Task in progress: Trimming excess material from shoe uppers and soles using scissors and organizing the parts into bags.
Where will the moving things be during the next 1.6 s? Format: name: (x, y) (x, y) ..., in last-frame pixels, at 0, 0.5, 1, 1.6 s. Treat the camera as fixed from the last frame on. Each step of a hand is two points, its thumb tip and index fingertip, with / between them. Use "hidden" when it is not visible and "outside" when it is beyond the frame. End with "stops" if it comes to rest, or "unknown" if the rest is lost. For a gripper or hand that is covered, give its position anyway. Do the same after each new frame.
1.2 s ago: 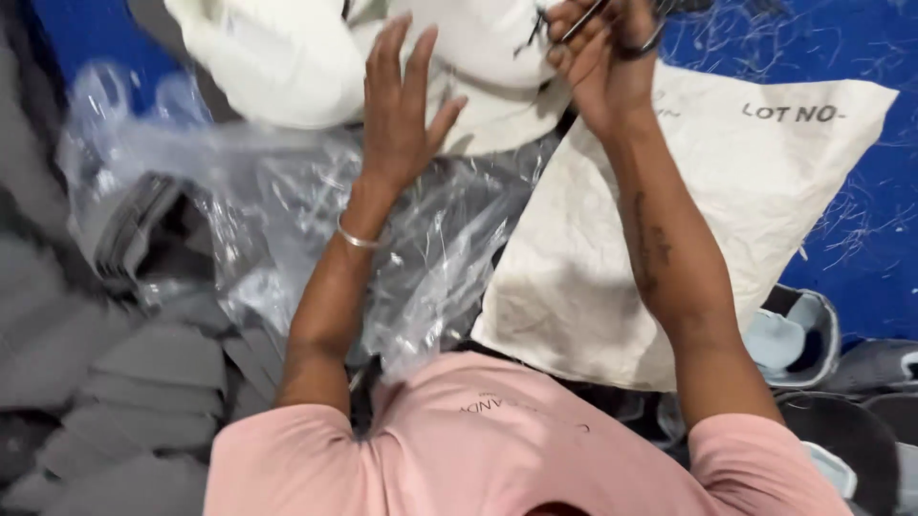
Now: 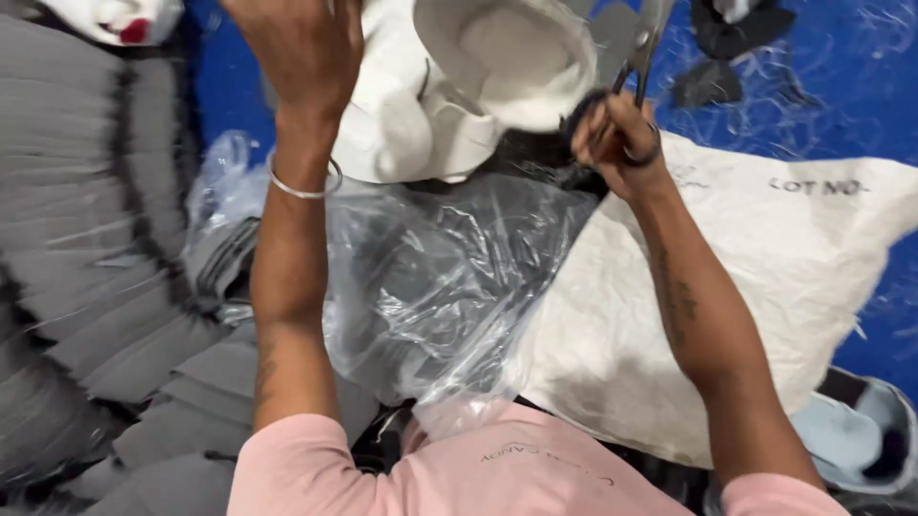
black-handled scissors: (640, 60) (553, 107) (546, 104) (602, 86)
white shoe upper: hidden hidden outside (414, 89)
white shoe upper: hidden hidden (539, 12) (622, 84)
right hand: (615, 107)/(593, 126) (606, 134)/(516, 179) (600, 128)/(526, 178) (564, 134)/(558, 157)

